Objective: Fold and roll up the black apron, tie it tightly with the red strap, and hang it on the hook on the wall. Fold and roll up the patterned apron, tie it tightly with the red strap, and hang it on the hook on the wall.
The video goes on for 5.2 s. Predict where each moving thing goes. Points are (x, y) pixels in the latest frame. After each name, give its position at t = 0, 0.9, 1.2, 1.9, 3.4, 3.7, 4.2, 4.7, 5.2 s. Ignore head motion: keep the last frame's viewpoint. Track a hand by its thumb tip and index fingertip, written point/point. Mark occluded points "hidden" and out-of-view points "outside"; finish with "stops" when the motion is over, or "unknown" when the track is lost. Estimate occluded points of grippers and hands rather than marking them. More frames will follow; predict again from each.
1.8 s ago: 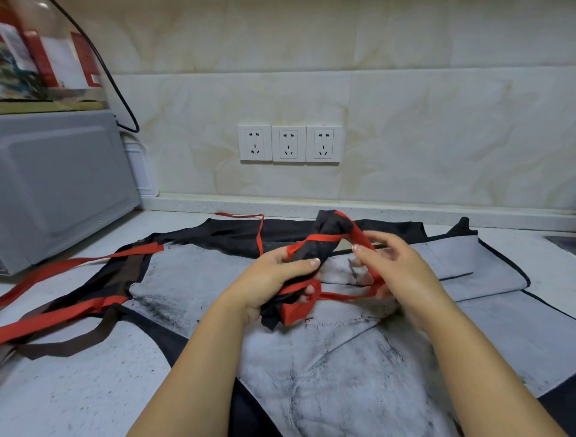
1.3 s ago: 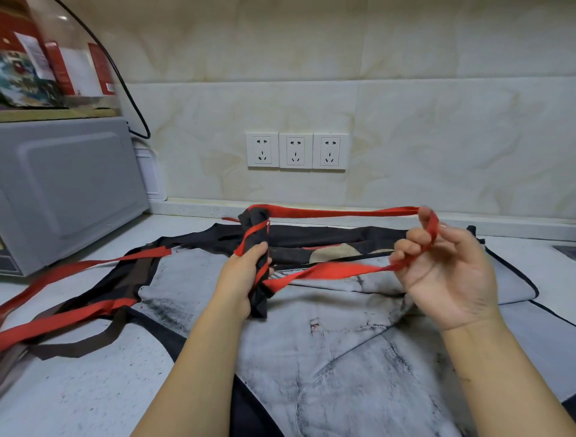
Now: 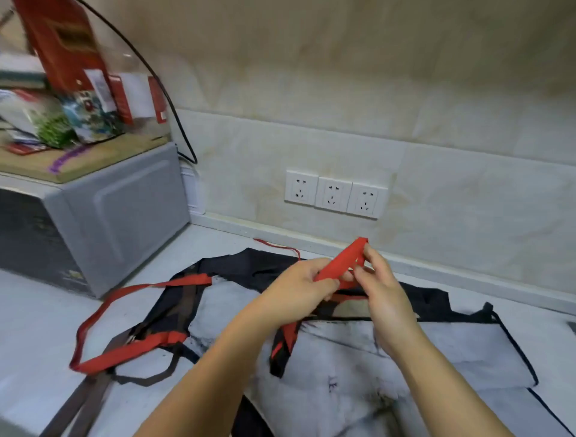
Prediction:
rolled black apron with red straps: (292, 323) outside outside hidden hidden hidden hidden hidden hidden
left hand: (330, 273)/(347, 273) outside outside unknown
right hand: (353, 258)/(352, 234) (14, 19)/outside outside unknown

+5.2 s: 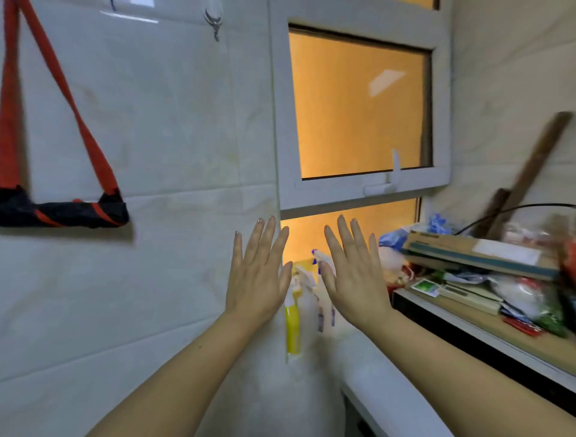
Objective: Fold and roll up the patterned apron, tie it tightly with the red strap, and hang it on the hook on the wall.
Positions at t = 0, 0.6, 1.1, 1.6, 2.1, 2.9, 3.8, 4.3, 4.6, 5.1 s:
left hand: (294, 263)/(289, 230) outside outside unknown
right hand: (332, 262)/(338, 232) outside outside unknown

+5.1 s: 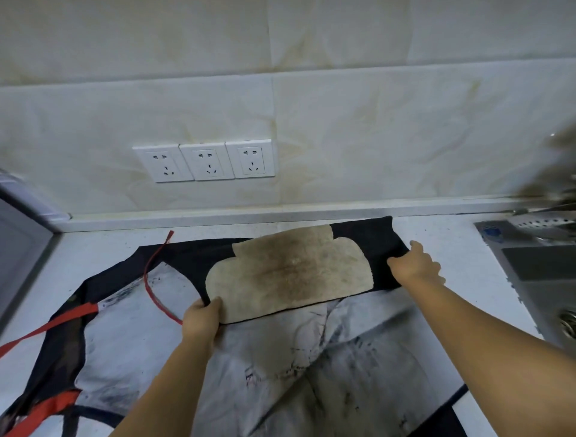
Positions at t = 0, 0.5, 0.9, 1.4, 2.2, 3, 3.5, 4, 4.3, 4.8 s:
patterned apron with red straps: (275, 351) (273, 352) (281, 349) (286, 345) (252, 342) (270, 345) (263, 379) (274, 416) (277, 347) (275, 345)
left hand: (217, 299)/(219, 308) (224, 300)/(219, 303) (282, 281)/(270, 253) (273, 259)/(259, 239) (312, 309)/(305, 287) (325, 368)/(326, 351) outside outside (241, 340)/(254, 320) (305, 396)/(293, 351)
right hand: (396, 263)/(412, 244) (395, 271)/(401, 266) (411, 258)/(413, 248) (346, 261)/(354, 239) (314, 292)/(314, 266) (349, 330)/(337, 319) outside/(334, 421) outside (361, 347)/(349, 323) (335, 368)/(346, 330)

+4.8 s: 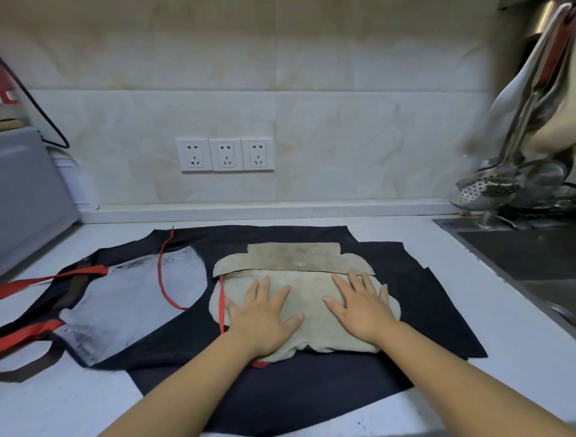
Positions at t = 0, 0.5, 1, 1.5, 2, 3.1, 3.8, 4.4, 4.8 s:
patterned apron with red straps: (270, 297) (264, 303) (253, 301) (250, 300) (251, 307) (261, 308) (261, 291) stops
left hand: (300, 312)/(288, 285) (212, 315)/(207, 315) (170, 248)/(176, 242) (113, 250)/(126, 232) (197, 307)/(174, 324) (228, 353)/(232, 349) (205, 295)/(204, 292) (315, 315)/(319, 295) (318, 317)/(323, 294)
right hand: (326, 294)/(334, 271) (274, 304)/(277, 283) (271, 328)/(270, 297) (272, 330)/(268, 298) (292, 293)/(286, 281) (332, 340)/(319, 338) (327, 293)/(332, 289) (342, 293)/(357, 272) (380, 288)/(402, 275)

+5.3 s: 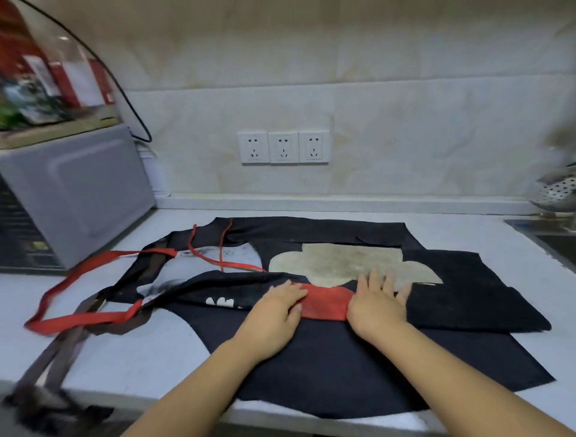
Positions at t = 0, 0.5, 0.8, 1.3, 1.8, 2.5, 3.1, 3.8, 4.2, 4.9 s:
patterned apron with red straps: (306, 284) (301, 285) (304, 284) (303, 282) (303, 283) (304, 284) (297, 285) (305, 282) (307, 293) (301, 294)
left hand: (297, 300)/(307, 284) (177, 297)/(176, 279) (151, 283)/(160, 286) (174, 273)/(158, 287) (174, 287)/(174, 279) (184, 274)/(178, 275) (285, 293)/(279, 272) (328, 296)/(319, 273) (301, 275)/(295, 292) (357, 290)/(348, 295)
right hand: (347, 290)/(347, 265) (259, 301)/(259, 277) (259, 301)/(258, 276) (260, 301)/(261, 276) (258, 303)/(258, 277) (258, 305)/(254, 282) (300, 271)/(290, 256) (340, 261)/(334, 253) (351, 296)/(346, 291) (390, 286)/(392, 269)

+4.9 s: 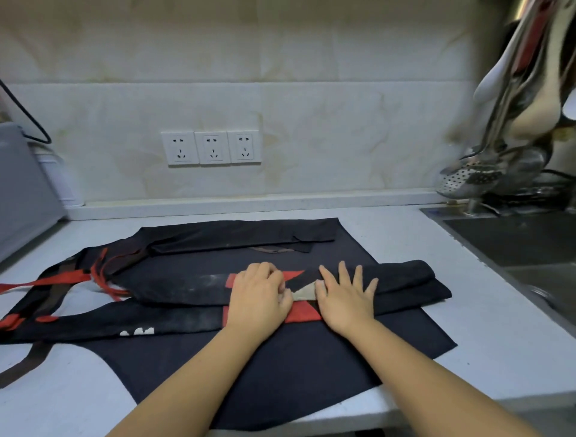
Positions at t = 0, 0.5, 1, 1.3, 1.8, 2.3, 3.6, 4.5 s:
patterned apron with red straps: (232, 299) (238, 300) (237, 300) (238, 302) (244, 304) (245, 300) (243, 303) (240, 303)
left hand: (286, 288)/(280, 293) (342, 297)/(341, 277) (286, 280)/(291, 262) (195, 308)/(209, 281) (144, 299)/(140, 288) (126, 288)/(111, 275) (185, 291)/(188, 271) (333, 289)/(334, 272)
right hand: (320, 280)/(323, 263) (381, 276)/(397, 263) (291, 267)/(291, 256) (285, 287)/(287, 272) (185, 307)/(185, 285) (180, 309)/(179, 288) (191, 297)/(185, 291) (360, 267)/(354, 256)

